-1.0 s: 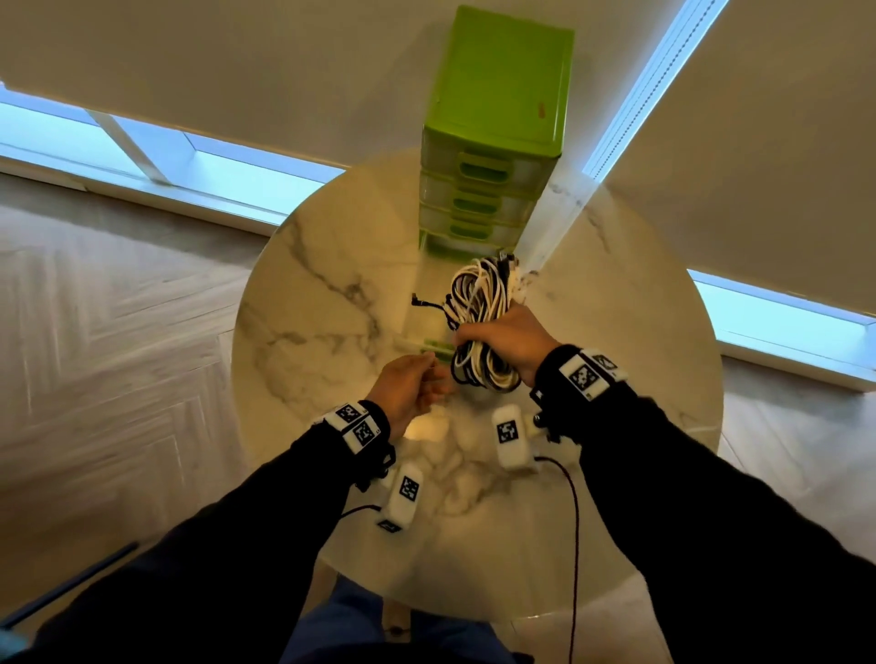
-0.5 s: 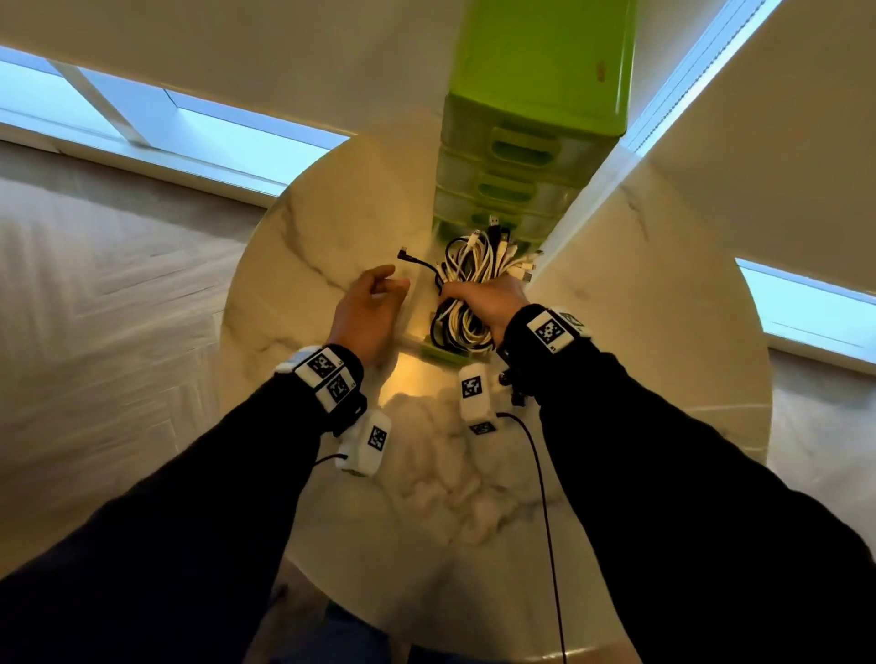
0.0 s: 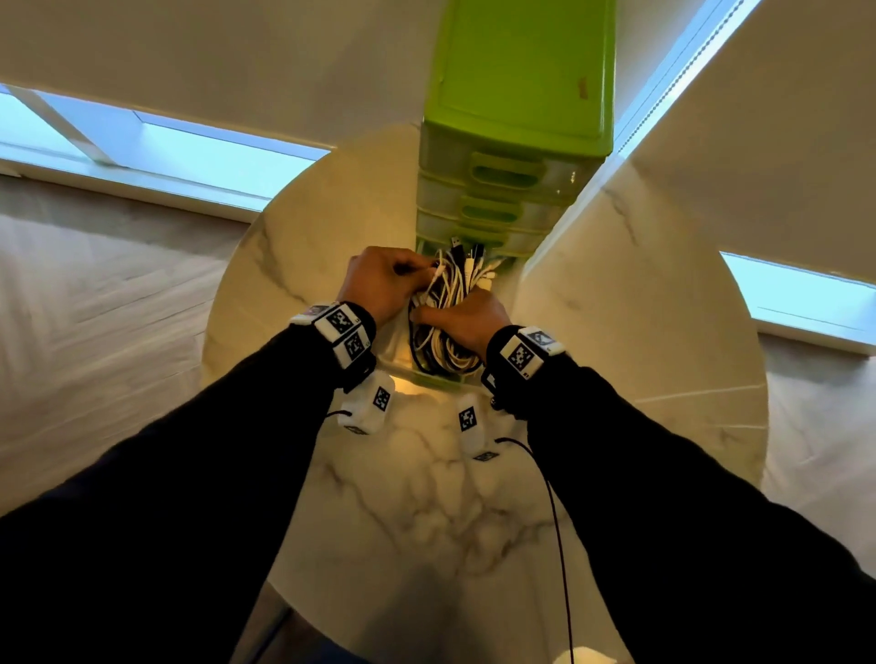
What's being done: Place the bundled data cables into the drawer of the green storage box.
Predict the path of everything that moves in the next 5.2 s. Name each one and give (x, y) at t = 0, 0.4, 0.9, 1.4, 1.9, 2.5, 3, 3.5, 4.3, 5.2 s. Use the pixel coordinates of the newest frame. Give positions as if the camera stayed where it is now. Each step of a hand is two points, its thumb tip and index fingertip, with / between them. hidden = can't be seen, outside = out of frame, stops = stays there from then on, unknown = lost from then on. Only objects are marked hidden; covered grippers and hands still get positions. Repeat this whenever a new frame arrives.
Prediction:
bundle of black and white cables: (449, 309) (450, 306) (461, 309) (458, 306) (453, 298) (457, 298) (454, 294) (460, 291) (473, 262) (474, 250)
translucent drawer with green handle: (445, 335) (445, 335) (445, 335) (445, 335) (445, 335) (445, 335) (445, 335) (445, 335) (459, 287) (463, 269)
left hand: (431, 268)/(434, 262) (455, 267)/(448, 273) (473, 279)/(466, 281) (462, 287)/(480, 259) (419, 300)/(440, 281) (425, 303)/(438, 274) (404, 338)/(405, 314) (434, 256)/(416, 192) (449, 222)/(427, 186) (445, 240)/(423, 176)
right hand: (408, 307)/(440, 314) (411, 299)/(433, 289) (469, 319)/(485, 282) (459, 315)/(478, 291) (449, 317)/(474, 275) (429, 393)/(450, 305) (439, 389)/(439, 286) (443, 383)/(432, 299) (474, 306)/(453, 293) (485, 288)/(466, 273)

